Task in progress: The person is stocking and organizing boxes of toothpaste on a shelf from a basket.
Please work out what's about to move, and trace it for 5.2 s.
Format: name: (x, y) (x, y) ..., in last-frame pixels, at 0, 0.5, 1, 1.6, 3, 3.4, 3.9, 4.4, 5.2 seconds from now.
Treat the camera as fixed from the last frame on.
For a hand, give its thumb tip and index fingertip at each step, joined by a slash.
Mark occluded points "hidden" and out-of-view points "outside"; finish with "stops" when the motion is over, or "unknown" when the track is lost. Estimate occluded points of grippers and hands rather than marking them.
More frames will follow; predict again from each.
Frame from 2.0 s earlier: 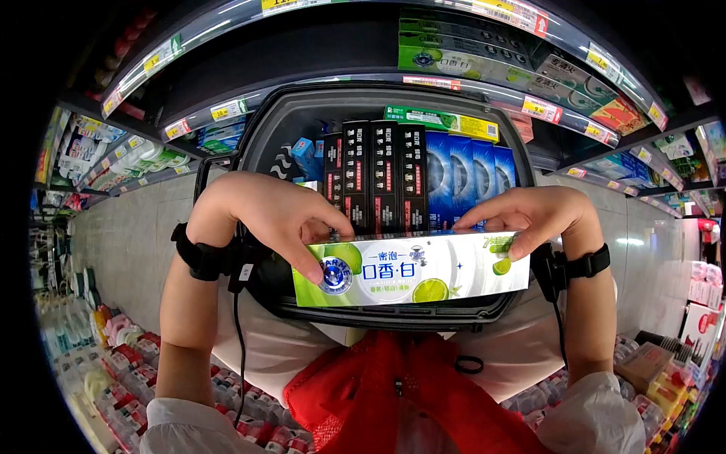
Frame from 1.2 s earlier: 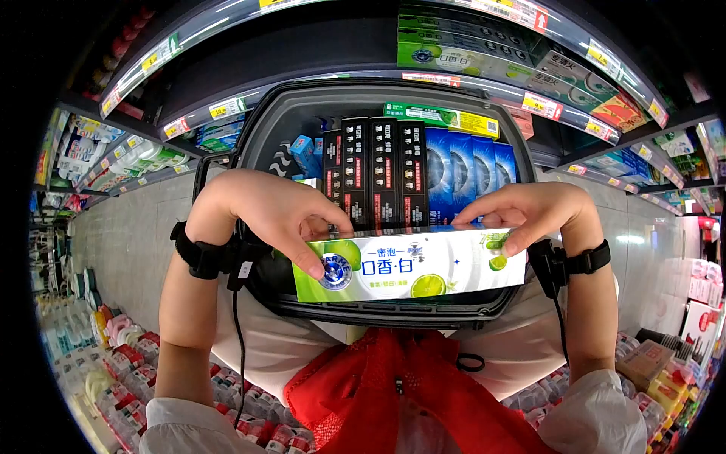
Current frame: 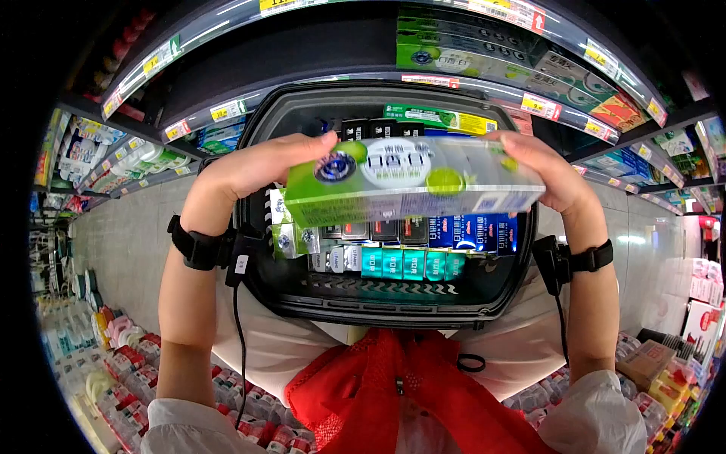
green and white lime toothpaste box: (413, 179) (413, 137) (407, 158) (425, 144) (381, 9) outside hidden hidden hidden
left hand: (339, 139)/(342, 171) (325, 104)/(359, 145) (325, 114)/(336, 145) (348, 169)/(373, 113) (356, 18)/(336, 3) outside unknown
right hand: (505, 133)/(476, 140) (533, 101)/(491, 124) (522, 106)/(479, 143) (505, 122)/(489, 121) (504, 141)/(504, 118) (535, 151)/(533, 129) (521, 140)/(524, 120) (510, 128)/(512, 109) (503, 121)/(504, 100)

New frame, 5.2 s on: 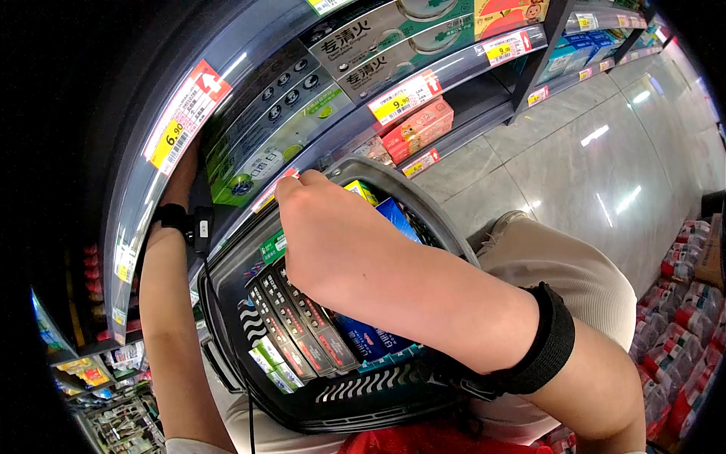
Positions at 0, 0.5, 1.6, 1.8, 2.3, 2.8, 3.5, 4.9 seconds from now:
green and white lime toothpaste box: (269, 350) (269, 350) (269, 350) (269, 350) (269, 350) (269, 350) (274, 356) (174, 366)
left hand: (194, 123)/(177, 116) (169, 150)/(177, 125) (193, 166)/(205, 150) (194, 162)/(204, 150) (195, 163)/(204, 146) (198, 272)/(212, 259) (268, 367)/(254, 329) (129, 378)/(123, 346)
right hand: (300, 244)/(294, 202) (290, 238)/(284, 208) (321, 178)/(314, 134) (326, 191)/(323, 131) (317, 199)/(313, 144) (295, 225)/(285, 191) (316, 283)/(286, 246) (272, 290)/(275, 255)

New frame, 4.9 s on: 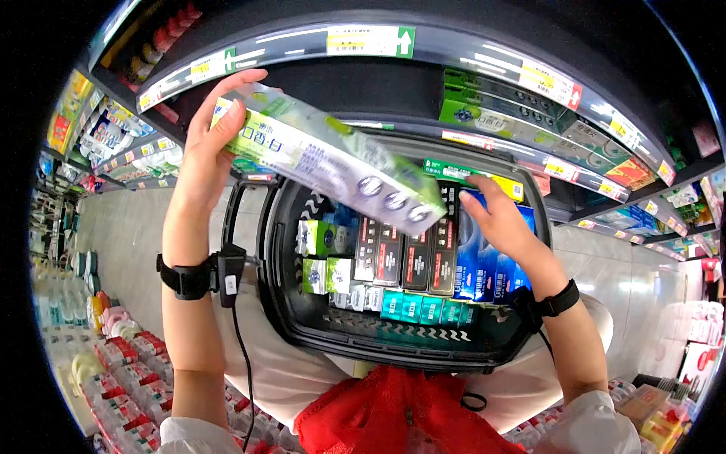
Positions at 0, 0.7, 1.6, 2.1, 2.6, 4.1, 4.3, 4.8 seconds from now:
green and white lime toothpaste box: (329, 159) (502, 221) (478, 185) (465, 188) (461, 224) (453, 259) (453, 258) (465, 291)
left hand: (245, 101)/(264, 74) (439, 272)/(445, 219) (433, 238)/(419, 193) (388, 201)/(406, 146) (359, 153)/(392, 171) (409, 265)/(419, 226) (407, 264)/(418, 226) (406, 278)/(422, 252)
right hand: (466, 195)/(471, 177) (581, 170)/(562, 174) (550, 153)/(515, 133) (542, 163)/(509, 158) (568, 206)/(520, 192) (501, 276)/(503, 249) (501, 274)/(503, 246) (541, 292)/(509, 267)

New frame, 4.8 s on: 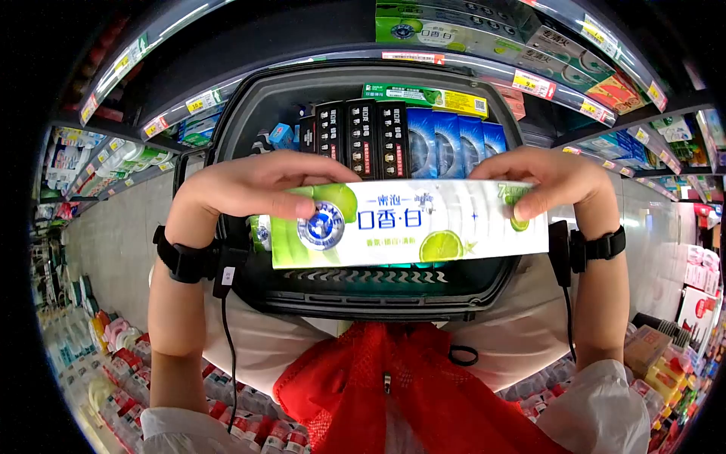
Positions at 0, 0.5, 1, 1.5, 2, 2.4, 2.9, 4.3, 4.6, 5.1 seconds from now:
green and white lime toothpaste box: (408, 222) (413, 260) (413, 259) (412, 258) (411, 257) (411, 257) (411, 257) (415, 246) (411, 159) (409, 117)
left hand: (317, 214)/(354, 182) (304, 274)/(364, 215) (297, 279)/(360, 215) (300, 278)/(365, 213) (300, 277)/(363, 214) (301, 277)/(362, 216) (301, 277)/(362, 215) (309, 266)/(362, 203) (310, 105)/(336, 135) (300, 102)/(337, 154)
right hand: (514, 217)/(470, 189) (515, 256)/(469, 218) (512, 254)/(467, 217) unknown

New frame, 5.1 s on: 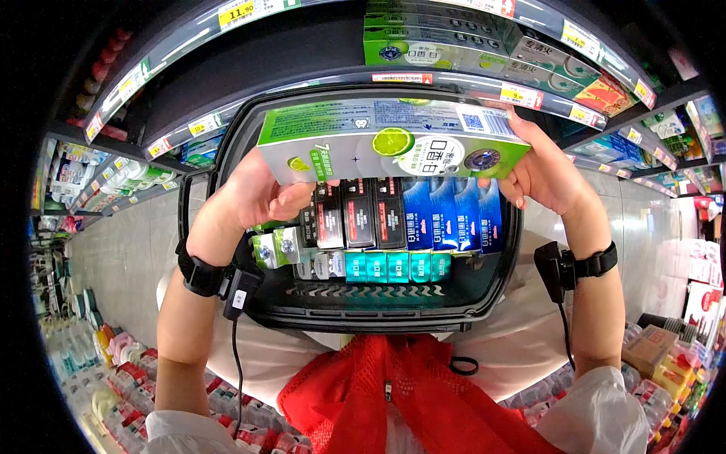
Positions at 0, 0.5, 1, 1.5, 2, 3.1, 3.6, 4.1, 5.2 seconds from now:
green and white lime toothpaste box: (394, 140) (409, 138) (408, 153) (367, 30) (384, 5) hidden hidden hidden hidden
green and white lime toothpaste box: hidden hidden hidden (279, 208) (279, 208) (279, 208) (279, 208) (279, 208) (259, 186)
left hand: (294, 129)/(330, 177) (296, 114)/(327, 139) (332, 187)/(334, 146) (325, 61)/(305, 38) (367, 4)/outside outside outside (365, 3)/outside (253, 179)/(250, 158)
right hand: (516, 111)/(481, 134) (502, 145)/(485, 111) (475, 159)/(474, 114) (519, 143)/(531, 107) (523, 144)/(533, 113) (525, 126)/(526, 104) (521, 127)/(521, 103) (509, 123)/(506, 98) (418, 143)/(413, 102)

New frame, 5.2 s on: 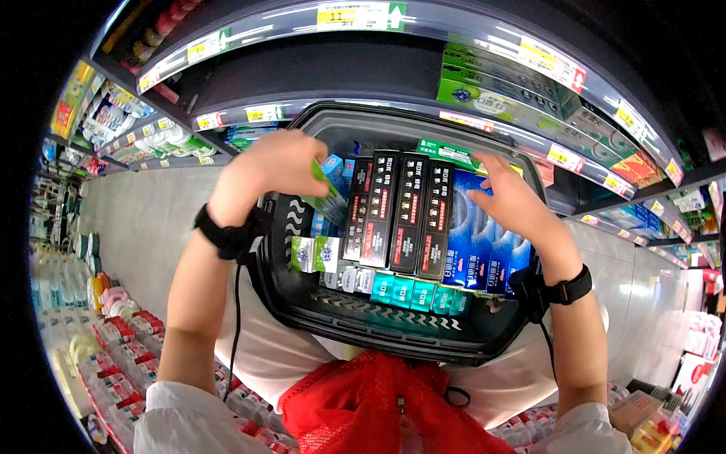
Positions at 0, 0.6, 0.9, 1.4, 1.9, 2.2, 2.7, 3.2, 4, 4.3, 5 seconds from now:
green and white lime toothpaste box: (323, 193) (348, 123) (407, 143) (462, 158) (454, 157) (445, 168) (433, 198) (433, 193) (426, 195) stops
left hand: (316, 184)/(315, 162) (233, 59)/(271, 64) (304, 75)/(335, 89) (384, 154)/(386, 132) (388, 160)/(374, 101) (358, 123)/(369, 116) (381, 178)/(359, 166) (382, 179)/(354, 167) (366, 184)/(349, 163) (355, 216)/(356, 167) (349, 218)/(357, 166)
right hand: (475, 189)/(477, 150) (470, 153)/(443, 163) (499, 147)/(462, 160) (538, 158)/(527, 140) (554, 134)/(529, 125) (535, 143)/(518, 137) (512, 177)/(492, 177) (508, 173)/(491, 174) (505, 172)/(489, 166) stops

